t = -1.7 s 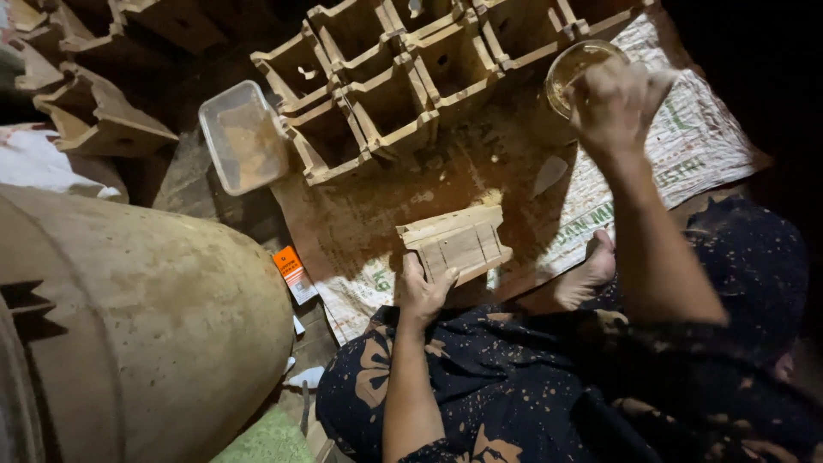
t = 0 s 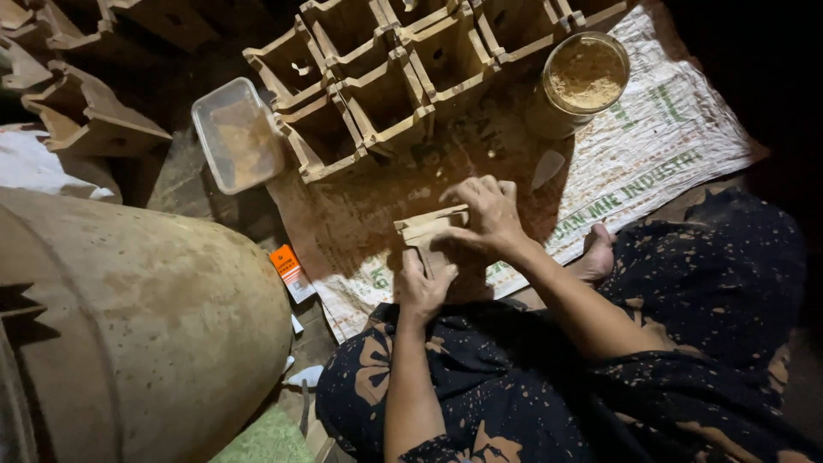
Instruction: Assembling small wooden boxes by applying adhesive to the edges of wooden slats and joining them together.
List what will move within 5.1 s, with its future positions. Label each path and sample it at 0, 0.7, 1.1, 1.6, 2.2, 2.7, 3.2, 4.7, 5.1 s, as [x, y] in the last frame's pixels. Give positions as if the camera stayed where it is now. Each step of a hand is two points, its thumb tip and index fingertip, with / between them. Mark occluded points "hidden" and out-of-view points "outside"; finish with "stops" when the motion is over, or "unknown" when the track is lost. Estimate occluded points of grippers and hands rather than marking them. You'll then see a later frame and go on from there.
small white glue bottle: [548, 168] [554, 179] [557, 183] [504, 272] [487, 277] [487, 277] [489, 275] [472, 257] [430, 264]
left hand: [447, 267]/[428, 261] [450, 271]/[417, 256] [447, 273]/[416, 262] [449, 271]/[415, 257] [449, 266]/[410, 254] [450, 268]/[412, 253] [448, 268]/[413, 258] [415, 271]/[421, 271] [403, 278]/[406, 286]
right hand: [437, 227]/[446, 198] [591, 151]/[584, 156] [569, 188]/[570, 180] [496, 287]/[495, 262] [488, 286]/[488, 275] [486, 285]/[492, 279] [501, 290]/[504, 284] [471, 267]/[471, 245] [441, 269]/[440, 257]

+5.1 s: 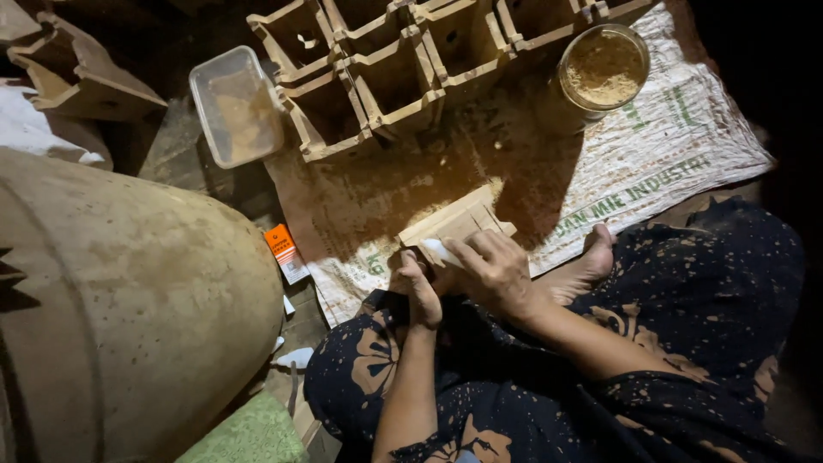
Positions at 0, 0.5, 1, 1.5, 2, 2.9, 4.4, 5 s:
small white glue bottle: [444, 252] [437, 258] [432, 262] [435, 260] [445, 255] [462, 245] [491, 225] [516, 208]
left hand: [404, 265]/[408, 273] [409, 276]/[396, 253] [403, 276]/[402, 259] [406, 273]/[412, 261] [420, 268]/[429, 263] [393, 261]/[409, 244] [391, 267]/[415, 267] [395, 263]/[417, 261]
right hand: [450, 258]/[450, 245] [439, 266]/[442, 254] [432, 262]/[433, 257] [438, 260]/[436, 254] [450, 255]/[447, 250] [467, 242]/[464, 240] [492, 226]/[497, 223] [521, 212]/[523, 208]

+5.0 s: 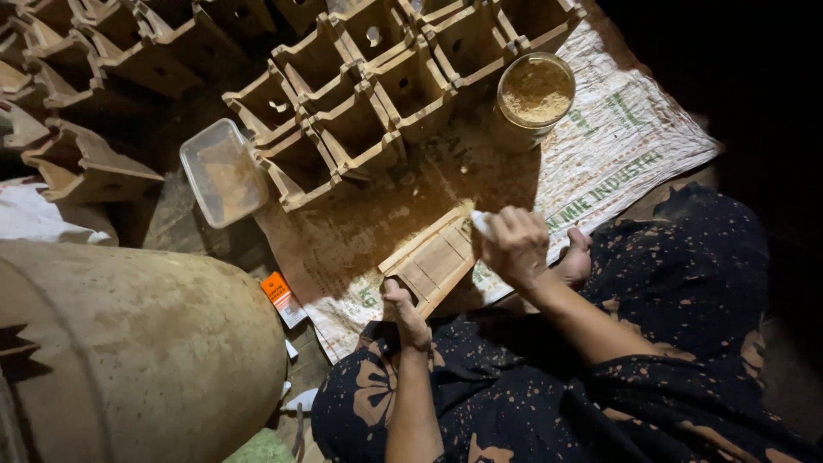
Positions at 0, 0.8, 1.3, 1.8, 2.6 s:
small wooden box: [431, 261] [428, 258] [396, 250] [374, 252] [427, 282]
small white glue bottle: [485, 225] [542, 169] stops
left hand: [385, 294]/[407, 289] [437, 293]/[384, 267] [429, 283]/[384, 260] [410, 284]/[361, 278] [405, 309]/[406, 287]
right hand: [489, 228]/[490, 224] [553, 186]/[556, 154] [564, 195]/[591, 166] [541, 204]/[547, 188] [453, 253]/[461, 267]

